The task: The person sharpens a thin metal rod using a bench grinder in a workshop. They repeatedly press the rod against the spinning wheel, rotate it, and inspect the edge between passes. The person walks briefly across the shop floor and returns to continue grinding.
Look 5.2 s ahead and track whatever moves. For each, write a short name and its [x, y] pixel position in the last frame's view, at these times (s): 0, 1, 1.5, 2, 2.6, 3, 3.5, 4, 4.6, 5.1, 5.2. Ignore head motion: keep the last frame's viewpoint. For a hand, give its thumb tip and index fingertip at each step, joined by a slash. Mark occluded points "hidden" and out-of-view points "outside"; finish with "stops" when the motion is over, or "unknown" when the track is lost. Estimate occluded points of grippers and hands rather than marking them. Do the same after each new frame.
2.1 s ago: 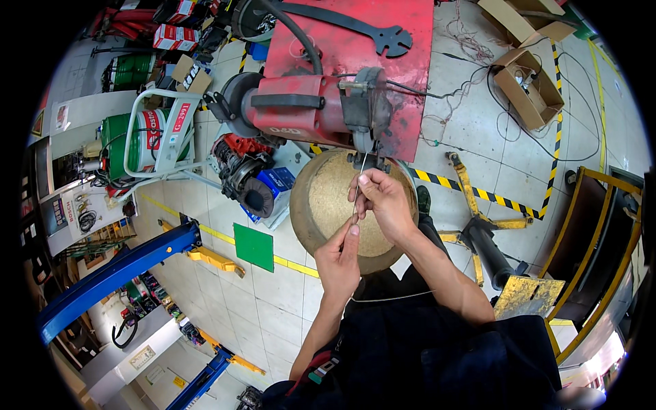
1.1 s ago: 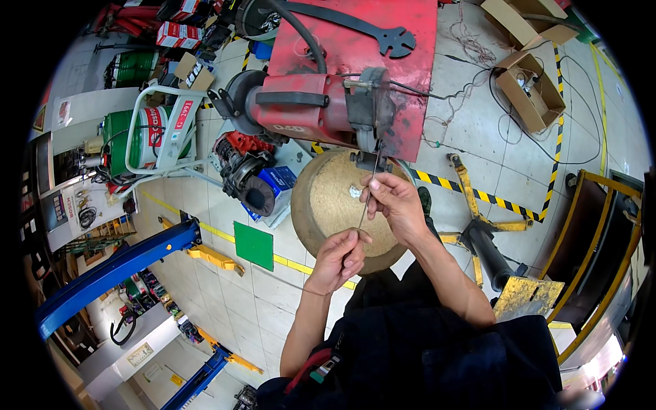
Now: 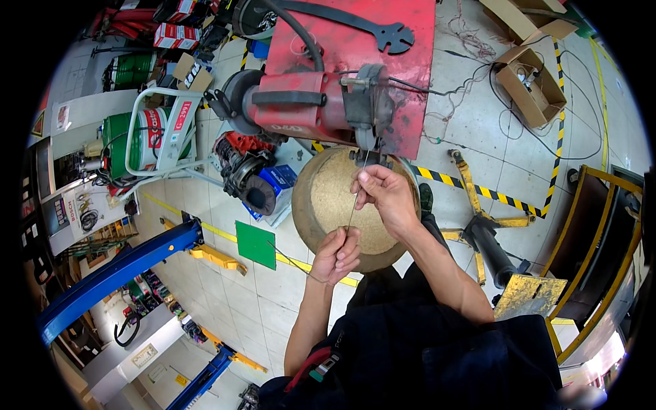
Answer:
thin pointed metal rod: [352, 215] [362, 217] [361, 213] [356, 214] [392, 216] [362, 212] [358, 212] [359, 215] [351, 216] stops
left hand: [337, 227]/[358, 233] [359, 235]/[368, 233] [359, 230]/[368, 227] [356, 229]/[365, 227] [399, 231]/[401, 233] [364, 228]/[361, 225] [360, 228]/[359, 227] [359, 231]/[363, 233] [338, 226]/[347, 239] unknown
right hand: [363, 173]/[355, 178] [376, 178]/[364, 183] [371, 171]/[359, 177] [365, 170]/[354, 175] [379, 171]/[369, 178] [367, 168]/[357, 178] stops

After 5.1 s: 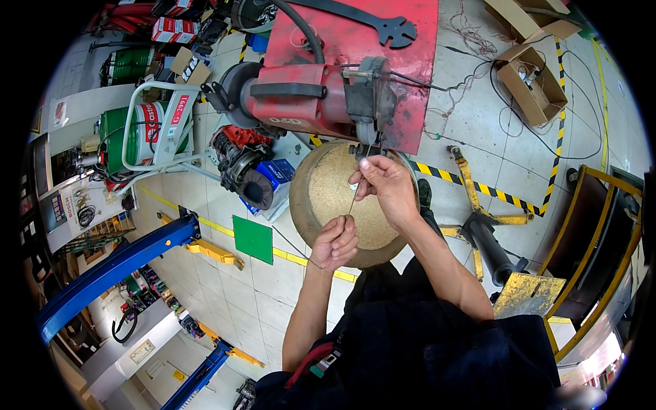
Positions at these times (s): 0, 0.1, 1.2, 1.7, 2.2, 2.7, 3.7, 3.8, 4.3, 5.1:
thin pointed metal rod: [351, 207] [350, 207] [353, 207] [353, 209] [355, 218] [359, 260] [308, 252] [300, 254] [293, 256] [374, 238]
right hand: [364, 161]/[357, 170] [364, 160]/[356, 170] [366, 162]/[353, 174] [366, 163]/[353, 176] [366, 173]/[354, 185] [378, 248]/[358, 254] [349, 315]/[341, 318] [351, 313]/[338, 318] [347, 310]/[332, 315] [391, 197]/[374, 203]

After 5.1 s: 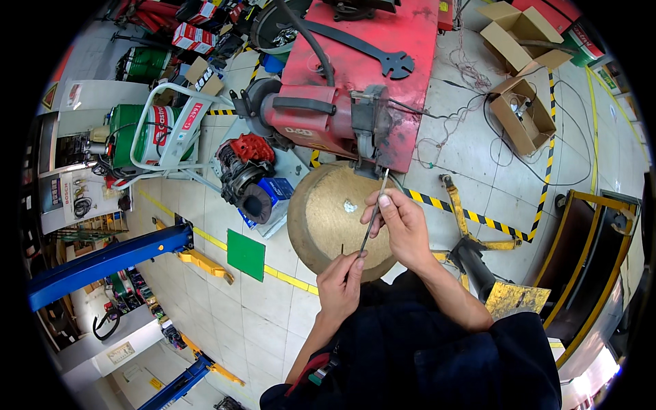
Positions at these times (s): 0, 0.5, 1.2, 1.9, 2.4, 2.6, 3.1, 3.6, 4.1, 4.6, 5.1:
thin pointed metal rod: [367, 234] [390, 170] [405, 156] [392, 153] [395, 218] [392, 223] [414, 241] [449, 210] [376, 184] [376, 161] [381, 159]
left hand: [364, 259]/[364, 252] [422, 235]/[420, 228] [386, 246]/[383, 240] [383, 247]/[380, 241] [354, 245]/[355, 240] [349, 245]/[350, 241] [326, 195]/[329, 193] [366, 209]/[373, 203] [350, 197]/[351, 205] [350, 163]/[345, 175] [355, 166]/[352, 178]
right hand: [384, 197]/[369, 203] [397, 170]/[397, 169] [399, 155]/[398, 152] [398, 155]/[397, 149] [385, 174]/[373, 181] [380, 172]/[367, 180] [409, 192]/[396, 197] [466, 173]/[454, 172] [415, 168]/[409, 172] [414, 160]/[408, 162] [417, 149]/[410, 153]

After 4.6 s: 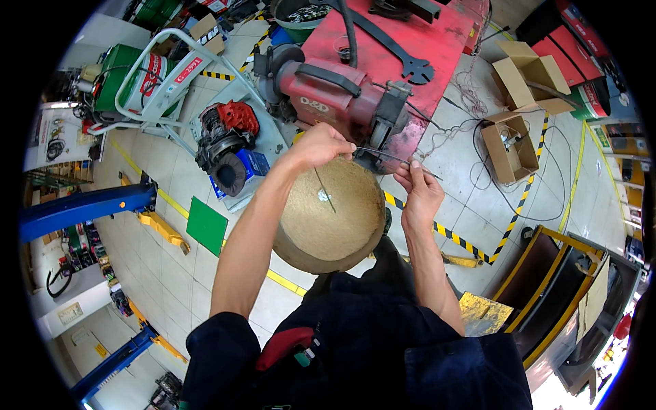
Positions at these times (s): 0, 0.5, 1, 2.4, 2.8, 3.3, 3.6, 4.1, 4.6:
right hand: [417, 162]/[409, 161] [422, 151]/[413, 154] [417, 146]/[409, 152] [417, 140]/[411, 146] [416, 140]/[410, 143] [416, 140]/[410, 143] [415, 141]/[410, 142] [418, 138]/[411, 146] [421, 151]/[412, 152]

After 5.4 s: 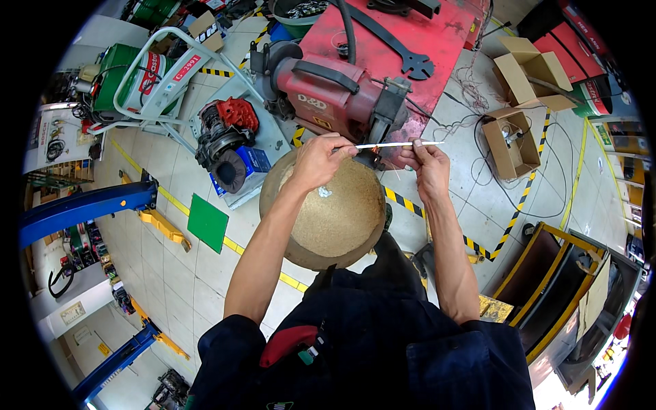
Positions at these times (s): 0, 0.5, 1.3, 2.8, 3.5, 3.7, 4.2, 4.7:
thin pointed metal rod: [381, 145] [380, 144] [379, 144] [420, 170] [398, 151] [399, 148] [409, 157] [392, 159]
bent metal rod piece: hidden hidden hidden [369, 199] [313, 149] [323, 172] [315, 174] [323, 217]
left hand: [353, 150]/[353, 150] [352, 149]/[352, 149] [352, 148]/[352, 149] [368, 196]/[361, 196] [312, 143]/[319, 138] [307, 154]/[318, 148] [311, 162]/[319, 157] [308, 194]/[317, 189]
right hand: [417, 141]/[410, 142] [417, 139]/[410, 143] [417, 140]/[410, 143] [430, 166]/[423, 166] [410, 156]/[406, 154] [412, 155]/[406, 153] [415, 156]/[410, 155] [402, 162]/[397, 160]

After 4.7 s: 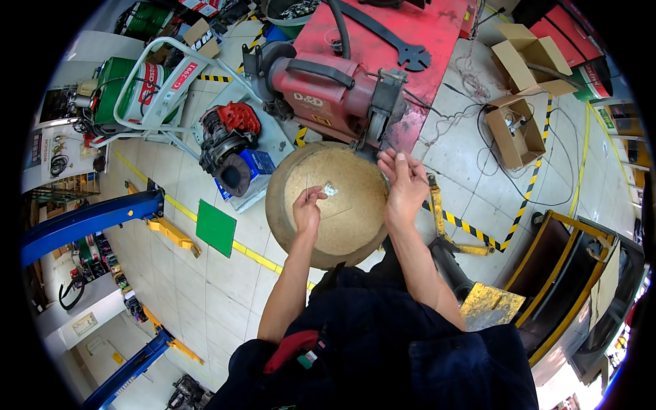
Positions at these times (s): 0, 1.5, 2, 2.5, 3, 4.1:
thin pointed metal rod: [395, 153] [381, 148] [381, 144] [381, 145] [379, 146] [374, 151]
bent metal rod piece: [330, 215] [296, 221] [290, 233] [289, 236] stops
left hand: [314, 193]/[322, 187] [296, 195]/[302, 195] [286, 210]/[293, 209] [282, 213]/[289, 212] [283, 216]/[289, 215] [284, 218]/[290, 216]
right hand: [405, 155]/[400, 153] [377, 166]/[378, 153] [371, 159]/[381, 147] [378, 155]/[370, 156] [376, 157]/[377, 158] [370, 157]/[371, 150]

